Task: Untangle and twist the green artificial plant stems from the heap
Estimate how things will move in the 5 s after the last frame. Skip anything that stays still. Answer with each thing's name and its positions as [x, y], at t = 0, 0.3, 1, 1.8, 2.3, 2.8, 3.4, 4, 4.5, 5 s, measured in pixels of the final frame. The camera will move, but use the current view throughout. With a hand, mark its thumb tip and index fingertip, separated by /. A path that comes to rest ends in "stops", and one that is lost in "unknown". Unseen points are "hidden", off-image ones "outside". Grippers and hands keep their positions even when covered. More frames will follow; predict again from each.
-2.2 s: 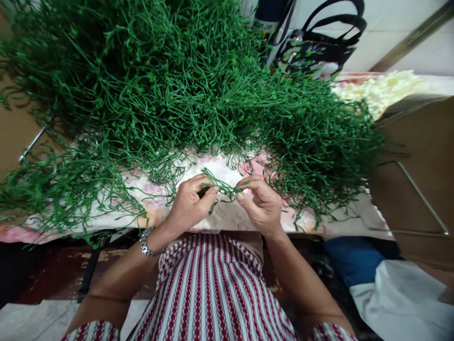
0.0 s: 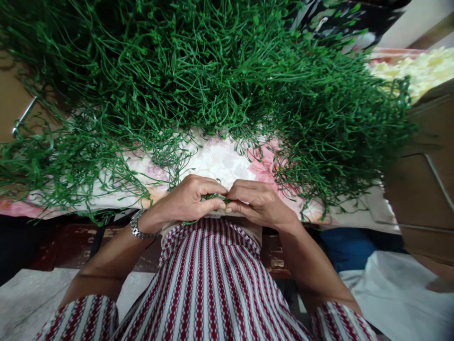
green artificial stem bunch: [220, 199] [217, 198] [224, 188] [225, 189] [188, 222] [223, 183] [225, 198] [221, 197] [230, 224] [227, 186]
left hand: [222, 199]/[228, 200] [219, 195]/[219, 203] [225, 182]/[224, 188] [217, 188]/[214, 198] [199, 205]/[199, 220] [219, 179]/[221, 169] [218, 188]/[222, 187] [223, 201]/[226, 196] [211, 220]/[203, 232] [226, 185]/[225, 187]
right hand: [227, 206]/[229, 205] [222, 203]/[232, 203] [237, 178]/[229, 178] [233, 188]/[225, 189] [287, 204]/[277, 209] [225, 190]/[225, 168] [222, 195]/[226, 189] [223, 198]/[228, 198] [229, 232]/[243, 234] [229, 183]/[226, 183]

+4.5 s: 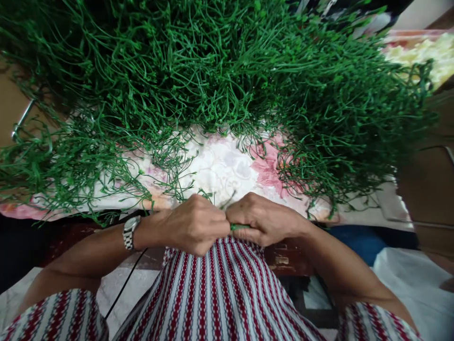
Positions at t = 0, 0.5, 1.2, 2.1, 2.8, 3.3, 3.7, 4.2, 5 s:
green artificial stem bunch: [233, 225] [229, 186] [226, 207] [223, 194] [210, 199] [213, 183] [218, 181] [220, 180] [221, 185]
left hand: [213, 221]/[204, 235] [227, 185]/[226, 187] [223, 199]/[219, 206] [222, 173]/[218, 177] [218, 173]/[209, 180] [223, 158]/[215, 162] [220, 160]/[222, 151] [215, 181]/[215, 184] [214, 185]/[218, 189]
right hand: [232, 234]/[247, 236] [231, 184]/[227, 184] [231, 197]/[229, 207] [222, 185]/[225, 192] [433, 101]/[426, 97] [366, 128]/[352, 119] [218, 184]/[218, 185] [223, 184]/[223, 187] [223, 188]/[220, 189]

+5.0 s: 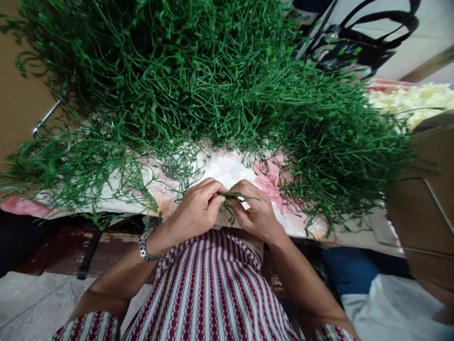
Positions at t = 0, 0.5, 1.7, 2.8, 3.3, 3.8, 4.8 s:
green artificial stem bunch: [229, 197] [228, 200] [222, 233] [223, 199] stops
left hand: [222, 196]/[226, 200] [224, 199]/[226, 202] [221, 232]/[220, 236] [231, 186]/[223, 191] [229, 186]/[225, 185] [224, 187]/[218, 189] [222, 195]/[218, 195]
right hand: [230, 199]/[228, 201] [231, 200]/[228, 200] [227, 236]/[228, 238] [222, 200]/[222, 200] [221, 198]/[220, 190] [226, 200]/[226, 198] [227, 200]/[224, 200]

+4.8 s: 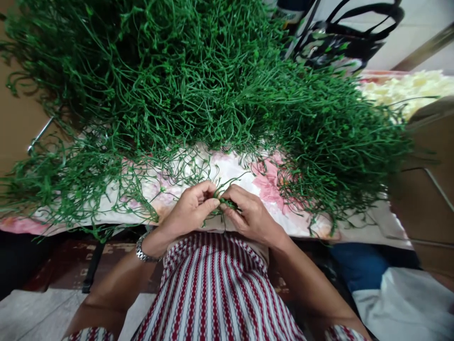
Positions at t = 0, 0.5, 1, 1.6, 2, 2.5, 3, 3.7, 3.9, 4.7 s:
green artificial stem bunch: [222, 203] [221, 204] [226, 223] [220, 216] [225, 223] [225, 228] [225, 200] [223, 221] [249, 192] [246, 197]
branched green artificial sprig: [197, 170] [197, 170] [197, 170] [197, 170] [197, 170] [197, 170] [197, 170] [197, 170] [200, 184] [210, 180]
left hand: [220, 201]/[215, 201] [219, 211]/[211, 215] [220, 232]/[202, 228] [216, 226]/[205, 225] [221, 234]/[199, 227] [222, 229]/[204, 235] [223, 198]/[218, 207] [201, 182]/[199, 194] [202, 174]/[199, 185] [212, 208]/[217, 209]
right hand: [225, 205]/[221, 205] [223, 216]/[224, 215] [224, 237]/[225, 239] [220, 226]/[220, 228] [221, 229]/[231, 234] [245, 214]/[250, 227] [216, 214]/[215, 191] [232, 211]/[230, 218] [243, 190]/[241, 194] [231, 195]/[229, 195]

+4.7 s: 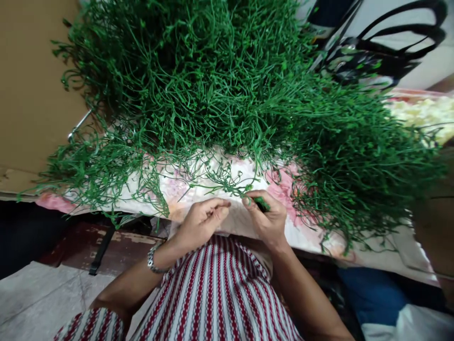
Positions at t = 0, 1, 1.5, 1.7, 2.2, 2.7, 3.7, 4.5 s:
green artificial stem bunch: [261, 203] [251, 194] [244, 205] [243, 214] [277, 233] [276, 212] [264, 221] hidden
branched green artificial sprig: [227, 183] [229, 194] [230, 196] [230, 194] [236, 196] [246, 201] [239, 203] [244, 205]
left hand: [227, 209]/[231, 211] [208, 195]/[208, 205] [216, 220]/[228, 223] [225, 185]/[226, 188] [239, 190]/[236, 193] [242, 204]/[244, 200] [236, 200]/[240, 201] [241, 204]/[238, 209]
right hand: [246, 199]/[244, 199] [248, 192]/[248, 193] [242, 200]/[240, 199] [243, 204]/[238, 201] [252, 217]/[251, 201] [262, 202]/[258, 198] [252, 206]/[245, 197] [266, 206]/[260, 195]

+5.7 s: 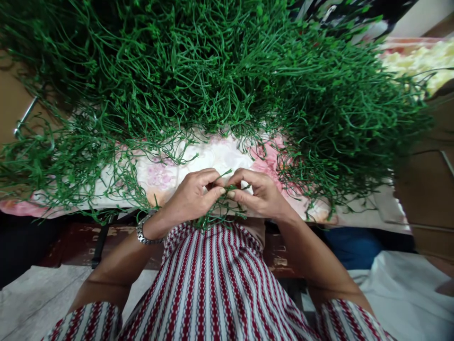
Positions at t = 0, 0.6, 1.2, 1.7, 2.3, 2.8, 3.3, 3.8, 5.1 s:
branched green artificial sprig: [221, 201] [224, 203] [216, 227] [213, 224] [213, 195] [207, 205] [212, 193] [217, 192] [222, 196]
left hand: [222, 188]/[219, 193] [221, 190]/[223, 194] [229, 218]/[224, 229] [224, 211]/[218, 220] [218, 182]/[225, 180] [221, 191]/[229, 185] [209, 187]/[214, 178] [209, 185]/[215, 181] [214, 188]/[219, 192]
right hand: [230, 194]/[228, 189] [224, 199]/[229, 202] [241, 221]/[243, 231] [241, 212]/[244, 222] [327, 133]/[346, 101] [225, 185]/[211, 180] [239, 188]/[232, 187] [228, 193]/[220, 183] [218, 193]/[222, 193]

